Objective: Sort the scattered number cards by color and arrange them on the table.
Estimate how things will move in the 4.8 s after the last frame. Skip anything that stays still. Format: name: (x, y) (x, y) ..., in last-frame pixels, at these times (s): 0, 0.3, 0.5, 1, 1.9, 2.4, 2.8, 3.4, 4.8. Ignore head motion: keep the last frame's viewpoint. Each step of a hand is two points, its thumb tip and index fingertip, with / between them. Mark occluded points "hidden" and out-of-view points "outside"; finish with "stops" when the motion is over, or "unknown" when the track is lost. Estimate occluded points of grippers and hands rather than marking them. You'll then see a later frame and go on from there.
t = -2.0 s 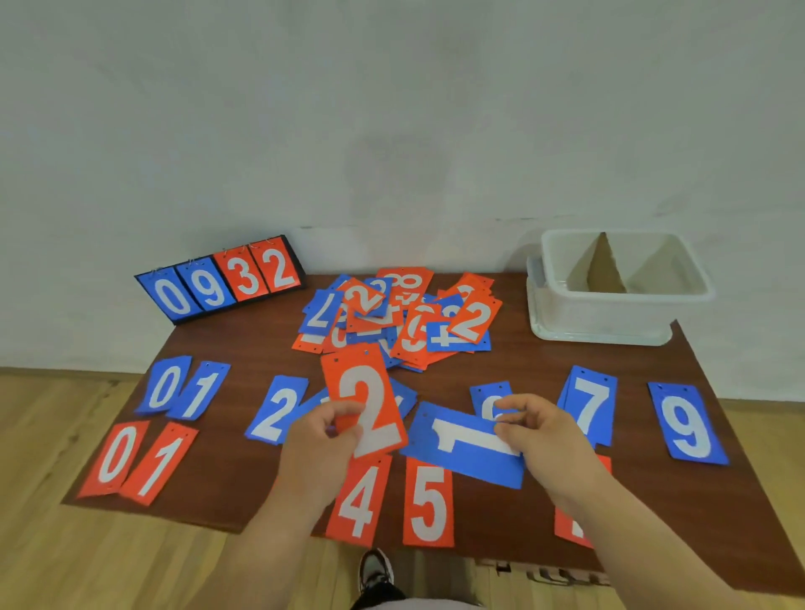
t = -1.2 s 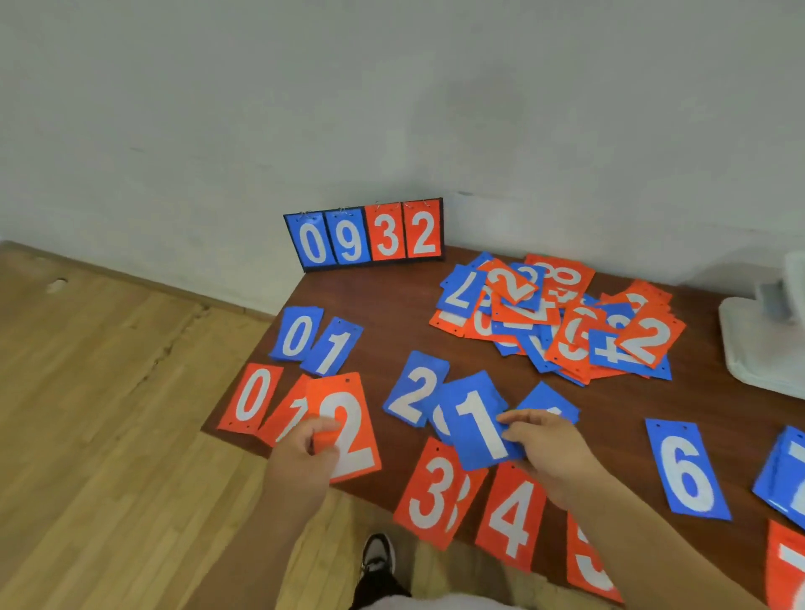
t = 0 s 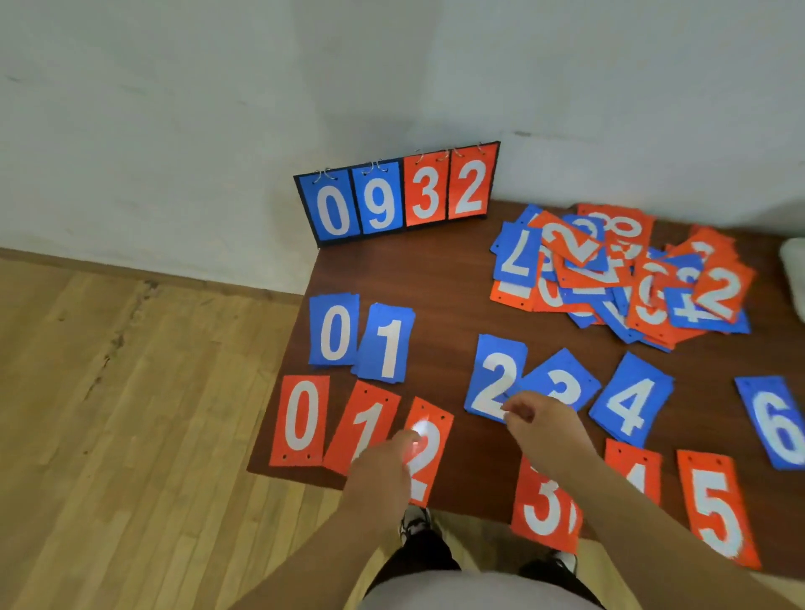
red 2 card: (423, 450) (423, 448) (423, 450) (441, 457) (441, 457) (441, 457) (441, 457) (441, 457) hidden
blue 7 card: (518, 253) (518, 253) (518, 253) (518, 253) (518, 253) (520, 246) (529, 237) outside (542, 406)
red 2 card: (722, 289) (722, 289) (722, 289) (722, 289) (722, 289) (724, 282) (762, 294) outside (424, 449)
left hand: (400, 461)/(419, 430) (411, 462)/(421, 427) (421, 461)/(422, 428) (574, 419)/(554, 373) (569, 297)/(532, 269) (530, 270)/(495, 244) (536, 254)/(531, 241) outside (409, 462)/(431, 452)
right hand: (510, 413)/(502, 413) (533, 424)/(527, 420) (557, 426)/(550, 418) (746, 440)/(739, 419) (756, 333)/(754, 325) (695, 296)/(748, 288) (764, 308)/(772, 291) outside (576, 429)/(575, 413)

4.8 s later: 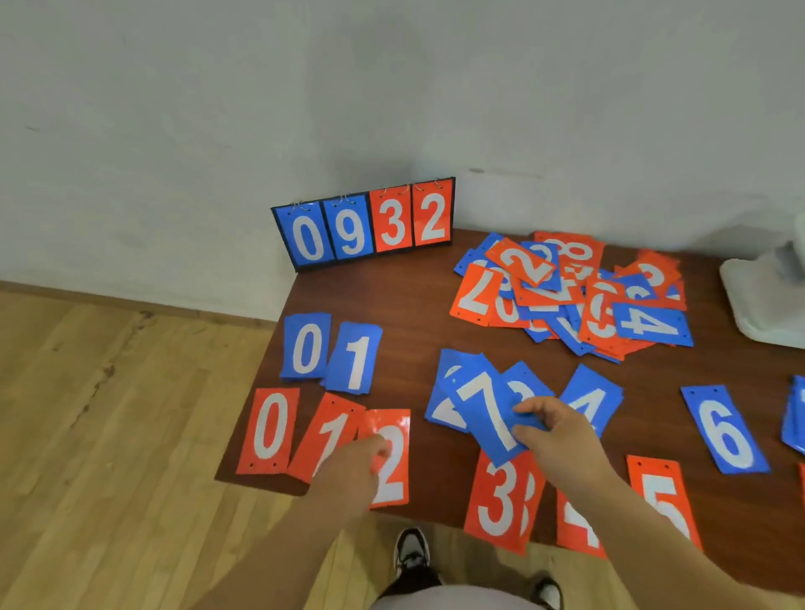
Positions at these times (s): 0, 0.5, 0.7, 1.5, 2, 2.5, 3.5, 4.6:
blue 7 card: (489, 409) (501, 428) (553, 438) outside outside stops
red 7 card: (477, 294) (477, 294) (477, 294) (477, 294) (477, 294) (477, 294) (488, 273) (548, 417)
blue 4 card: (652, 323) (652, 323) (652, 323) (652, 323) (652, 323) (652, 323) (703, 327) (589, 394)
left hand: (368, 466)/(389, 457) (385, 460)/(392, 436) (454, 452)/(444, 417) (695, 507)/(673, 465) (666, 461)/(633, 423) (530, 339)/(498, 316) (491, 291)/(476, 270) (519, 421)/(532, 391)
right hand: (519, 429)/(517, 413) (524, 452)/(523, 433) (574, 468)/(572, 441) outside (802, 474)/(804, 441) (675, 344)/(681, 325) (731, 325)/(755, 296) (616, 377)/(609, 348)

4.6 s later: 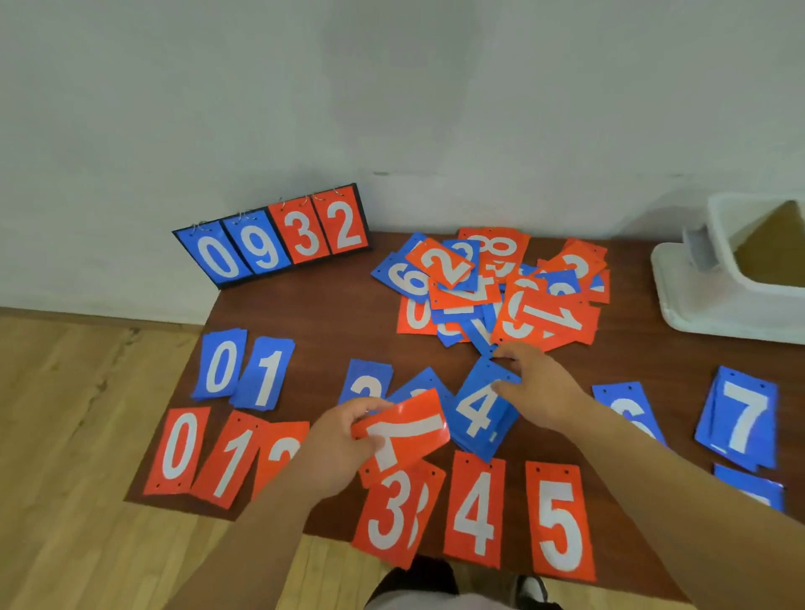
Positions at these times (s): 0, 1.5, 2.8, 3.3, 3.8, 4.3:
blue 7 card: (750, 487) (786, 520) (719, 390) stops
red 7 card: (402, 434) (724, 559) (772, 562) stops
blue 6 card: (404, 277) (404, 277) (404, 277) (404, 277) (402, 279) (365, 272)
red 1 card: (557, 316) (557, 316) (557, 316) (553, 314) (555, 321) (592, 306)
left hand: (380, 438)/(394, 407) (680, 496)/(706, 482) (507, 387)/(481, 360) (418, 306)/(383, 284) (410, 282)/(378, 257) (351, 268)/(325, 249)
right hand: (496, 384)/(494, 353) outside (633, 380)/(636, 350) (563, 320)/(596, 315) (567, 325)/(597, 313) (601, 315)/(630, 290)

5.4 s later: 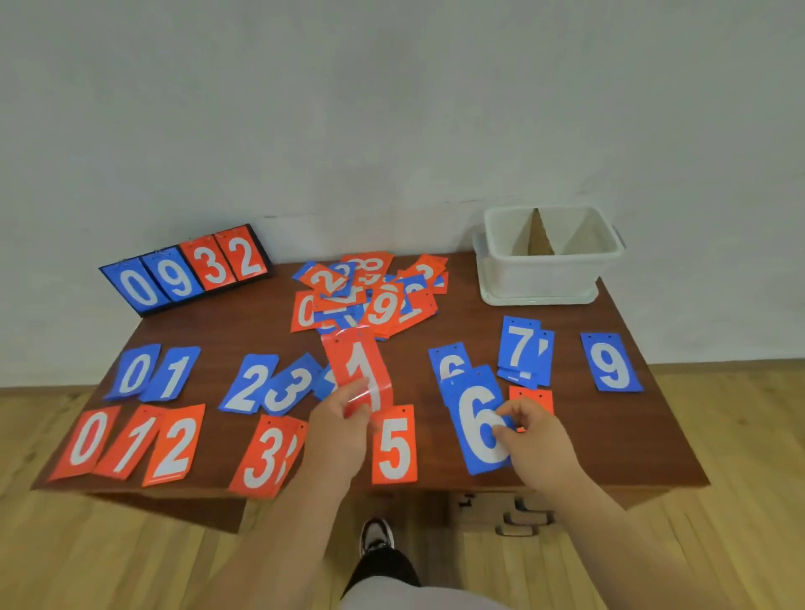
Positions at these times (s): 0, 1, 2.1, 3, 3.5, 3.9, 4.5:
blue 6 card: (479, 419) (433, 372) stops
red 1 card: (358, 371) (230, 401) (137, 429) (133, 439) stops
red 0 card: (306, 311) (306, 311) (306, 311) (306, 300) (283, 311) (262, 326) (274, 316)
red 6 card: (384, 307) (384, 307) (384, 307) (382, 304) (402, 303) (386, 301) (268, 362)
left hand: (364, 401)/(369, 375) (211, 410)/(218, 395) (159, 423)/(147, 409) (322, 314)/(296, 298) (288, 310)/(283, 303) (261, 326)/(266, 314) (252, 350)/(263, 321)
right hand: (495, 427)/(497, 422) (311, 396)/(320, 377) (259, 389)/(265, 374) (369, 316)/(394, 300) (404, 311)/(409, 291) (392, 298)/(397, 282) (283, 317)/(275, 306)

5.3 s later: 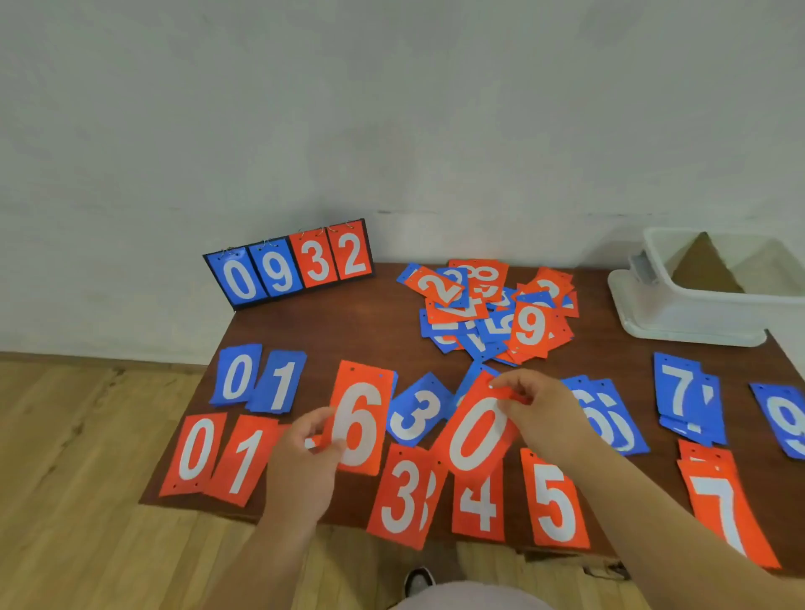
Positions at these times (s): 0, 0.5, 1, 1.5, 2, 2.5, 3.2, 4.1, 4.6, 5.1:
red 0 card: (479, 428) (639, 543) (794, 603) (677, 524) (287, 481) (187, 453) (192, 447) stops
red 6 card: (357, 418) (491, 495) (636, 507) (646, 504) stops
red 2 card: (434, 285) (434, 285) (434, 285) (434, 285) (434, 285) (434, 285) (434, 285) (434, 285) (441, 291) (432, 303)
red 6 card: (530, 330) (530, 330) (530, 330) (530, 330) (530, 330) (530, 330) (530, 330) (530, 330) (531, 323) (553, 334)
blue 5 card: (409, 273) (409, 273) (409, 273) (409, 273) (409, 273) (409, 273) (409, 273) (409, 273) (406, 293) (402, 314)
left hand: (344, 431)/(337, 405) (469, 501)/(477, 475) (629, 523)/(629, 505) (669, 544)/(669, 516) (274, 495)/(279, 484) (173, 469)/(179, 457) (182, 459)/(159, 446) (391, 355)/(377, 330) (442, 295)/(439, 266) (439, 309)/(425, 284)
right hand: (503, 395)/(493, 383) (670, 514)/(645, 486) outside/(792, 550) (689, 490)/(670, 474) (396, 444)/(390, 424) (343, 433)/(344, 414) (354, 430)/(359, 409) (497, 384)/(507, 369) (515, 332)/(553, 322) (544, 343)/(566, 325)

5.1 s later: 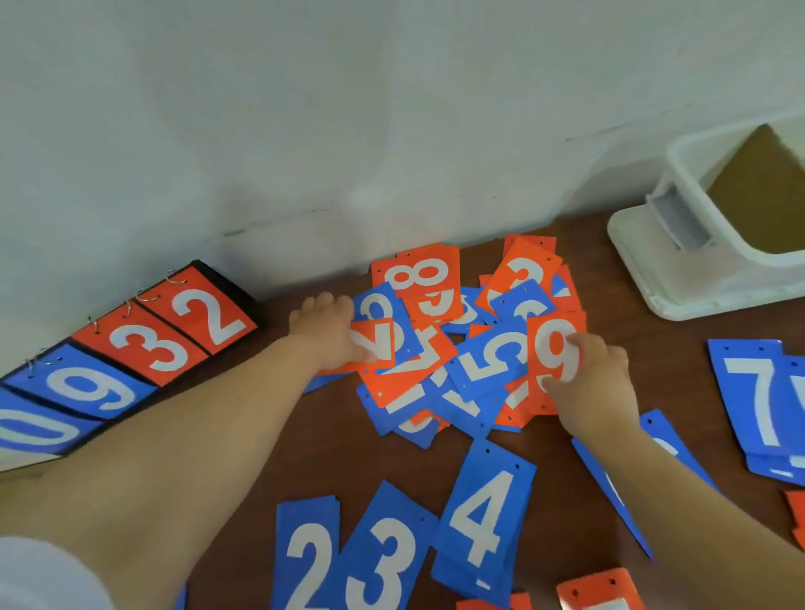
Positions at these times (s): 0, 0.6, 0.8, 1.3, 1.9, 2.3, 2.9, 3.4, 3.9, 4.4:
red 2 card: (365, 345) (303, 382) (254, 417) outside outside outside outside outside outside outside
red 6 card: (556, 358) (543, 405) (504, 444) outside outside outside outside outside outside outside
blue 5 card: (324, 377) (313, 414) stops
left hand: (375, 358)/(345, 318) (277, 373)/(279, 347) (216, 422)/(204, 378) outside outside outside outside outside outside outside
right hand: (546, 378)/(571, 337) (553, 415)/(564, 373) (519, 456)/(527, 409) outside outside outside outside outside/(741, 585) (652, 592)/(645, 582) outside

